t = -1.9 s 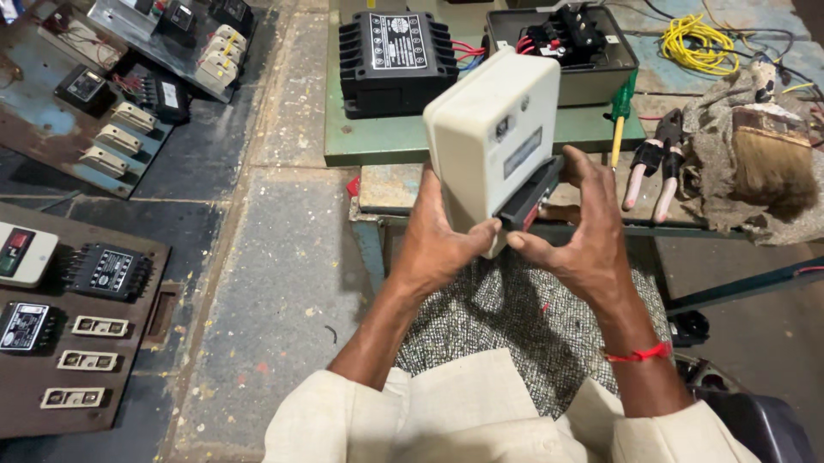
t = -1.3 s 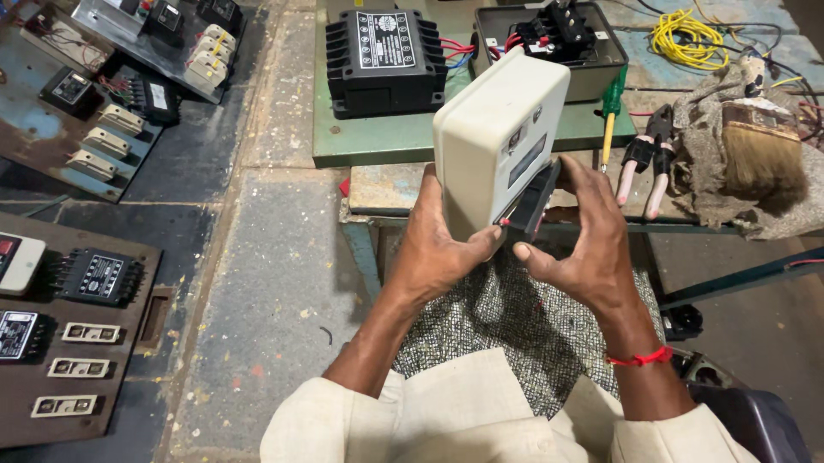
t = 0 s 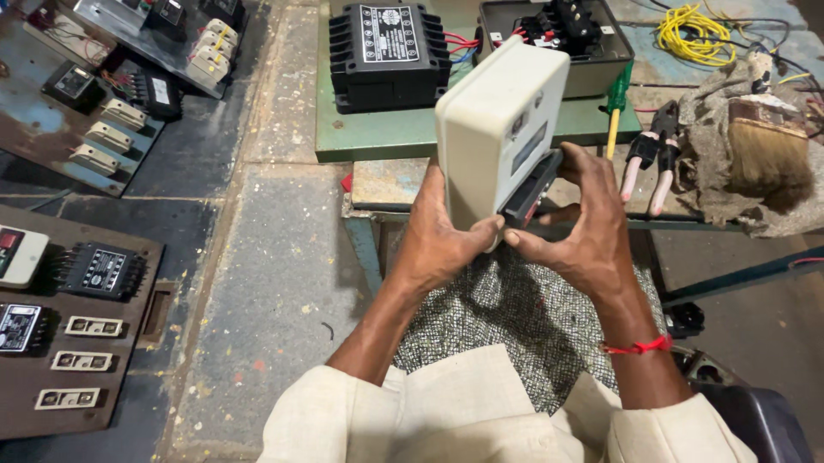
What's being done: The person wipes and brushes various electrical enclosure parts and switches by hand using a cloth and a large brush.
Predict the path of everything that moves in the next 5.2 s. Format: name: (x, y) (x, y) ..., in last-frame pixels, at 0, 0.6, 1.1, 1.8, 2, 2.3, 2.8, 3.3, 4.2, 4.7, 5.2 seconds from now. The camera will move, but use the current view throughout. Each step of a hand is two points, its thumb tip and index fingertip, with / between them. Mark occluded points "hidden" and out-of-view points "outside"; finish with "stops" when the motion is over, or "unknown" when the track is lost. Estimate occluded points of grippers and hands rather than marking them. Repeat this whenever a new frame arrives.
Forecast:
cream enclosure cover: (500, 135) (514, 136) (506, 138) (499, 131) (505, 133) (505, 133) (504, 131) (492, 130) (468, 133) (467, 128) (479, 145)
black push-button switch block: (530, 188) (537, 193) (542, 196) (539, 197) (538, 195) (538, 193) (535, 188) (530, 180) (511, 171) (511, 165) (530, 169)
left hand: (500, 222)/(471, 154) (506, 230)/(476, 162) (501, 229)/(474, 166) (505, 225)/(471, 171) (504, 225)/(476, 165) (505, 224)/(478, 162) (502, 222)/(474, 157) (497, 213)/(468, 151) (461, 188)/(450, 139) (479, 186)/(446, 135) (494, 171)/(485, 132)
right hand: (502, 239)/(563, 142) (513, 240)/(574, 147) (529, 250)/(571, 147) (523, 248)/(572, 147) (516, 245)/(573, 147) (512, 243)/(573, 145) (508, 239)/(569, 143) (501, 235)/(565, 136) (490, 218)/(546, 122) (485, 214)/(541, 114) (543, 187)/(534, 129)

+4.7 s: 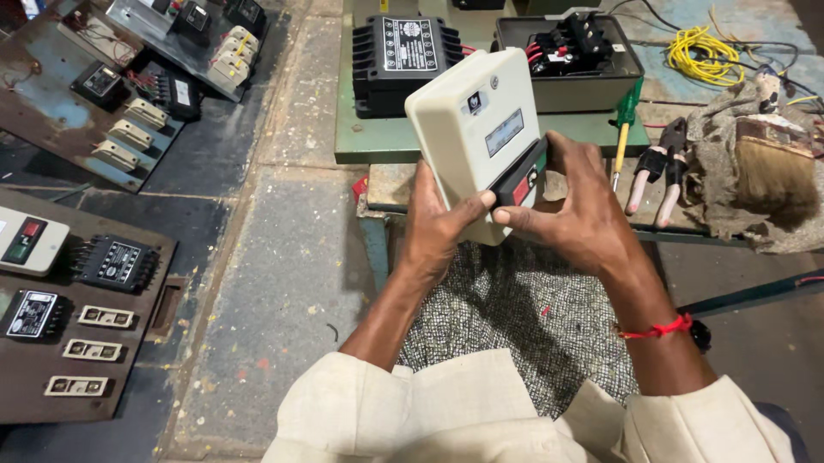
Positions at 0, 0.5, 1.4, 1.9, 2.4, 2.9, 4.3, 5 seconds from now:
cream enclosure cover: (479, 141) (490, 157) (529, 164) (526, 176) (532, 186) (532, 194) (537, 195) (540, 197)
black push-button switch block: (520, 177) (537, 182) (539, 194) (513, 205) (515, 214) (510, 220) (518, 223) (522, 225)
left hand: (489, 196)/(459, 147) (504, 182)/(496, 146) (490, 171)/(497, 123) (477, 187)/(483, 175) (476, 190)/(486, 172) (474, 188)/(491, 182) (462, 192)/(498, 191) (461, 191)/(500, 184)
right hand: (493, 222)/(549, 131) (550, 199)/(542, 145) (602, 203)/(564, 166) (592, 228)/(551, 196) (576, 222)/(556, 220) (568, 233)/(559, 231) (585, 221)/(573, 217) (599, 226)/(586, 218)

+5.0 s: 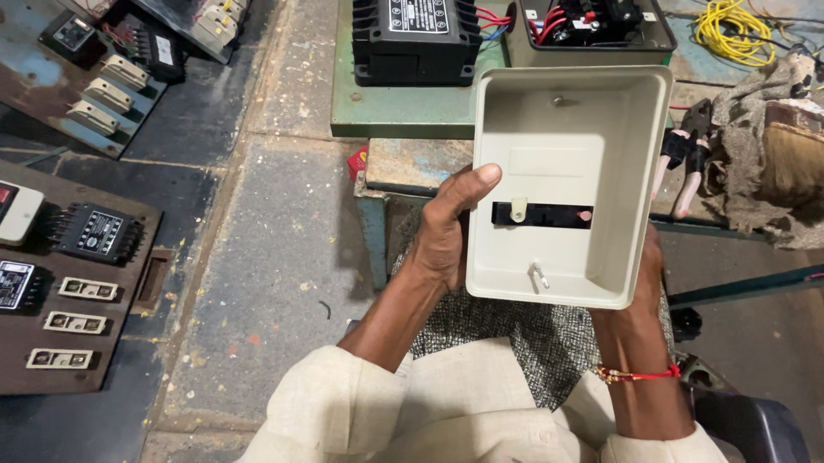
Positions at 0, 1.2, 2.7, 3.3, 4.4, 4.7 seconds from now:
cream enclosure cover: (565, 185) (546, 179) (521, 171) (531, 173) (555, 194) (553, 194)
black push-button switch block: (542, 215) (532, 214) (516, 204) (523, 207) (529, 223) (527, 224)
left hand: (486, 176)/(524, 169) (474, 171)/(508, 172) (456, 162)/(488, 154) (459, 165)/(493, 167) (489, 180)/(524, 183) (487, 180)/(517, 182)
right hand: (622, 221)/(607, 211) (592, 212)/(580, 208) (622, 203)/(560, 199) (604, 203)/(565, 203) (594, 222)/(580, 218) (612, 218)/(580, 215)

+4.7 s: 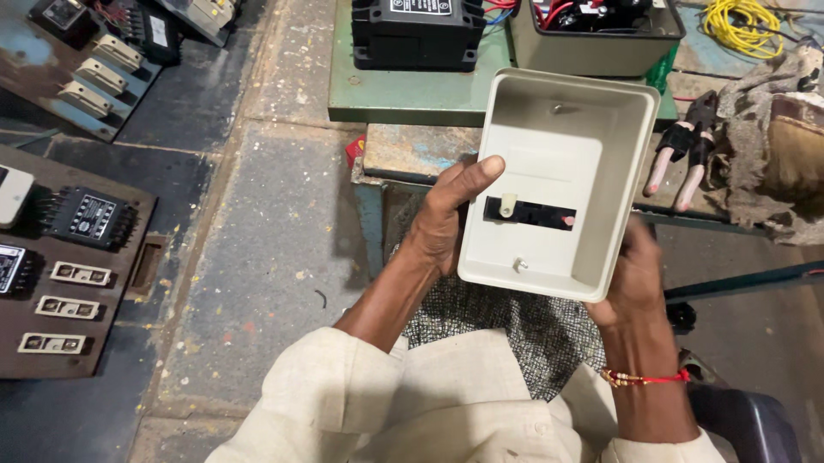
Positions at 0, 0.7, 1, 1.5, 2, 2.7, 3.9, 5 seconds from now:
cream enclosure cover: (558, 183) (562, 187) (562, 188) (564, 190) (598, 196) (595, 201) (585, 207) (578, 206)
black push-button switch block: (530, 213) (535, 216) (536, 216) (543, 218) (562, 225) (558, 230) (550, 234) (544, 230)
left hand: (490, 166)/(520, 170) (509, 175)/(535, 162) (504, 174)/(531, 160) (492, 173)/(530, 180) (519, 184)/(559, 182) (518, 182)/(554, 165) (523, 191)/(550, 170) (516, 205)/(538, 162)
right hand: (616, 209)/(583, 206) (620, 214)/(570, 200) (614, 216)/(581, 210) (654, 221)/(591, 209) (628, 244)/(612, 235) (611, 254)/(609, 237) (665, 246)/(597, 224) (587, 266)/(576, 249)

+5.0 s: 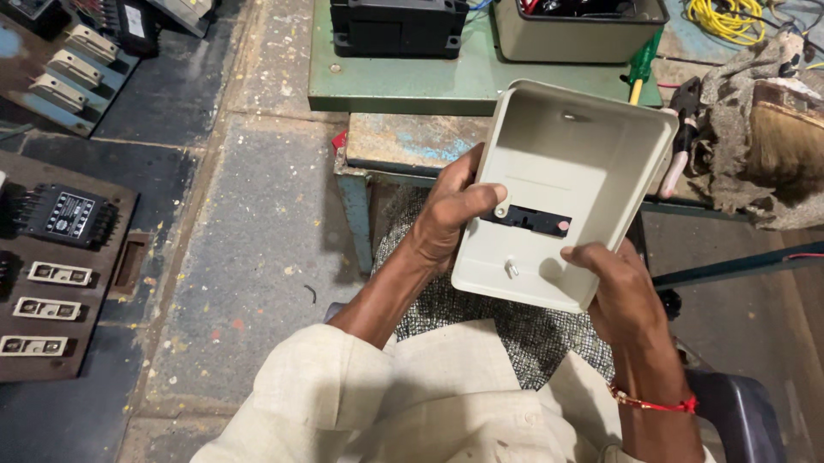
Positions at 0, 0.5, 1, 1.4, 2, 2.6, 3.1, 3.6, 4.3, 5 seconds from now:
cream enclosure cover: (561, 194) (563, 193) (561, 188) (572, 183) (577, 184) (592, 221) (588, 216) (586, 223) (571, 224) (567, 214)
black push-button switch block: (528, 220) (530, 214) (529, 217) (543, 213) (542, 209) (551, 245) (549, 242) (546, 246) (540, 246) (535, 235)
left hand: (497, 195)/(519, 150) (499, 193)/(516, 181) (509, 180)/(516, 176) (523, 177)/(519, 183) (492, 207)/(519, 170) (495, 213)/(520, 206) (494, 218)/(522, 196) (496, 235)/(534, 177) (500, 228)/(520, 168) (494, 220)/(508, 160)
right hand: (571, 255)/(561, 238) (573, 249)/(565, 229) (578, 241)/(566, 221) (592, 235)/(587, 210) (630, 196)/(592, 188) (593, 256)/(584, 230) (607, 239)/(597, 224) (589, 239)/(575, 221) (594, 230)/(559, 222) (574, 274)/(566, 265)

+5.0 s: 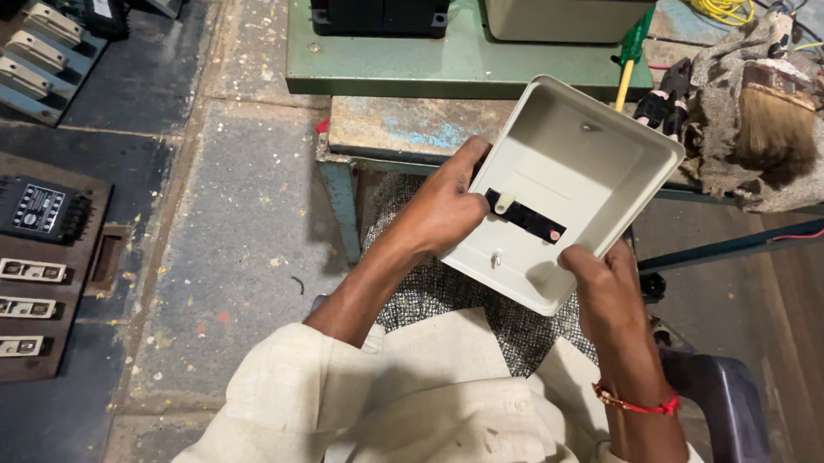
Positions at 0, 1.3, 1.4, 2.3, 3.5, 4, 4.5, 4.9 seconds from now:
cream enclosure cover: (558, 194) (527, 147) (523, 131) (469, 93) (472, 87) (466, 95) stops
black push-button switch block: (525, 217) (529, 189) (533, 178) (488, 106) (485, 113) (504, 123) (482, 109) (476, 107)
left hand: (483, 202)/(497, 139) (541, 255)/(552, 228) (537, 231)/(550, 223) (375, 73)/(418, 104) (372, 69)/(412, 115) (354, 66)/(400, 97) stops
right hand: (564, 256)/(556, 247) (608, 155)/(561, 164) (625, 150)/(569, 161) (474, 129)/(499, 57) (458, 134)/(490, 66) (476, 139)/(532, 72) (455, 131)/(498, 55) (445, 136)/(483, 55)

